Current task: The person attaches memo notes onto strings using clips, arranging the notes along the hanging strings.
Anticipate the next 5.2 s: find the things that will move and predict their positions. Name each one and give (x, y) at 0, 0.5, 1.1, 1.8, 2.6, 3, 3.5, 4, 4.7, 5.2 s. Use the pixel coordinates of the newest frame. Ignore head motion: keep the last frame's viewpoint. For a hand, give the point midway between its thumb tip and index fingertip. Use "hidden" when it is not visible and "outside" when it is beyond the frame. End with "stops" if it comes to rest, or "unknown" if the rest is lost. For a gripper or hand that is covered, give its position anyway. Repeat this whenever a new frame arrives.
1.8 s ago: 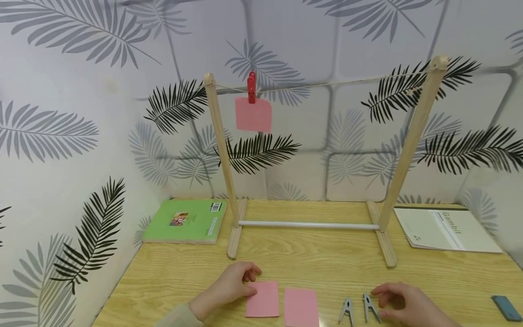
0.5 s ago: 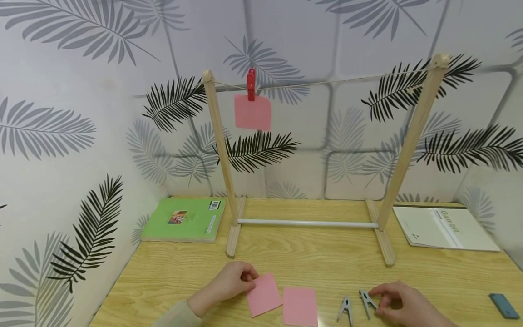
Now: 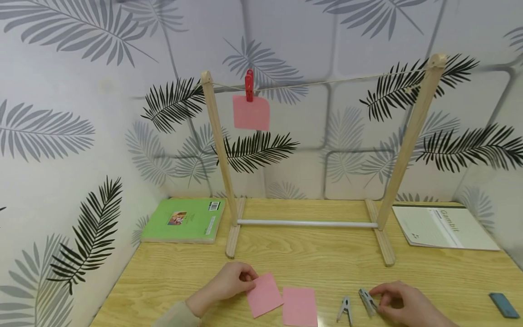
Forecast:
pink memo note: (264, 295) (265, 294) (267, 292) (268, 285) (271, 277) (272, 273) (272, 269) (269, 263) (264, 257) (264, 254)
gray clothespin: (368, 301) (368, 298) (370, 291) (372, 280) (373, 273) (372, 270) (374, 267) (378, 260) (377, 252) (378, 242)
left hand: (259, 274) (259, 273) (259, 272) (260, 267) (262, 262) (261, 258) (261, 255) (259, 249) (254, 244) (255, 242)
right hand: (366, 291) (366, 287) (366, 281) (370, 272) (368, 264) (367, 259) (367, 255) (373, 247) (373, 239) (375, 235)

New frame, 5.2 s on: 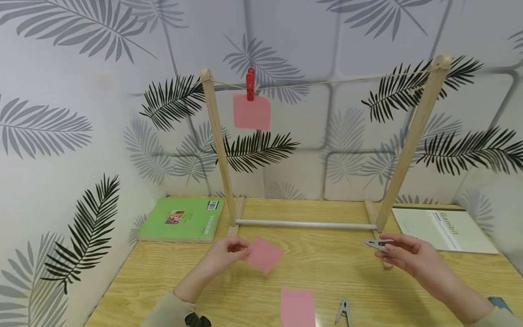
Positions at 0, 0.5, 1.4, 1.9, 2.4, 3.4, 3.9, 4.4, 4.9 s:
pink memo note: (263, 255) (264, 249) (275, 237) (281, 230) (285, 228) (293, 215) (300, 208) (304, 199) (305, 186)
gray clothespin: (378, 244) (378, 239) (376, 225) (375, 214) (370, 208) (371, 187) (374, 174) (372, 160) (364, 137)
left hand: (253, 243) (254, 238) (264, 229) (269, 223) (272, 220) (279, 210) (285, 203) (289, 196) (289, 185)
right hand: (375, 237) (373, 233) (376, 217) (374, 208) (368, 200) (366, 181) (370, 169) (366, 154) (359, 133)

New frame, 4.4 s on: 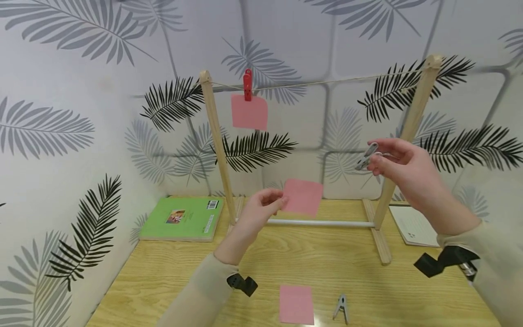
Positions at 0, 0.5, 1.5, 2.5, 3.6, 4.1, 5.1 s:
pink memo note: (302, 197) (303, 184) (299, 159) (296, 143) (298, 133) (300, 134) (303, 131)
gray clothespin: (367, 158) (359, 136) (347, 106) (334, 81) (316, 67) (312, 72) (307, 87)
left hand: (286, 195) (287, 184) (284, 163) (282, 149) (284, 139) stops
right hand: (361, 152) (354, 132) (345, 104) (334, 81) (315, 69) (311, 74) (304, 85)

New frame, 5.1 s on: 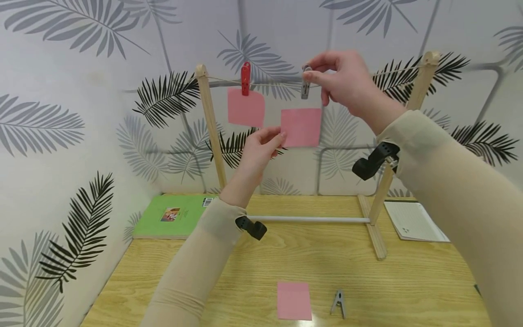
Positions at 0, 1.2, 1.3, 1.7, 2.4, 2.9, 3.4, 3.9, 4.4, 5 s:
pink memo note: (301, 128) (302, 119) (301, 119) (301, 119) (301, 115) (301, 108) stops
left hand: (285, 134) (286, 126) (286, 125) (285, 124) (283, 127) (280, 131) (278, 134) (278, 139) (275, 149) (274, 166)
right hand: (302, 81) (302, 84) (302, 84) (302, 83) (301, 82) (307, 81) (319, 78) (332, 87) (340, 103) (343, 134)

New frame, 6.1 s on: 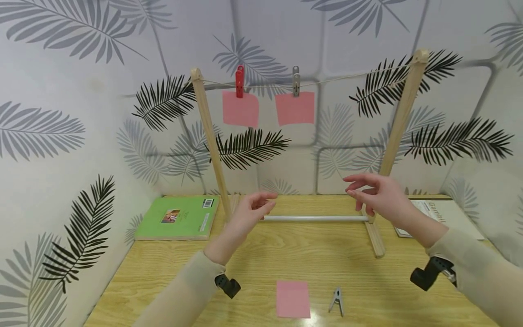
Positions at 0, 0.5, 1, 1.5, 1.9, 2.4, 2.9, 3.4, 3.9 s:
left hand: (277, 197) (276, 208) (279, 220) (281, 235) (283, 244) (285, 255) (287, 263) (286, 270) (286, 274)
right hand: (339, 185) (335, 206) (335, 219) (332, 233) (332, 242) (329, 253) (330, 264) (331, 274) (331, 279)

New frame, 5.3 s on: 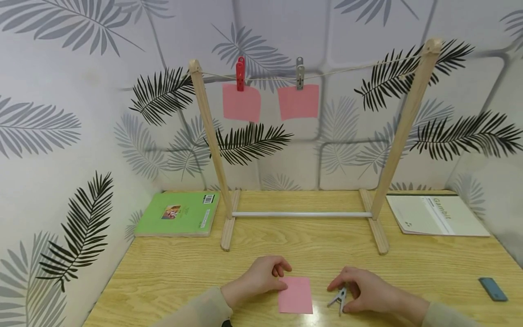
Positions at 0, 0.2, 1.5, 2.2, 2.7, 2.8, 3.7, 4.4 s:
pink memo note: (295, 295) (295, 295) (297, 291) (300, 276) (301, 270) (302, 267) (303, 259) (307, 247)
gray clothespin: (340, 298) (340, 298) (337, 289) (341, 272) (352, 258) (356, 255) (366, 243) (373, 233)
left hand: (287, 272) (288, 272) (287, 272) (286, 268) (288, 264) (289, 262) (290, 255) (295, 246)
right hand: (330, 287) (330, 287) (332, 280) (337, 266) (346, 252) (348, 250) (359, 235) (366, 227)

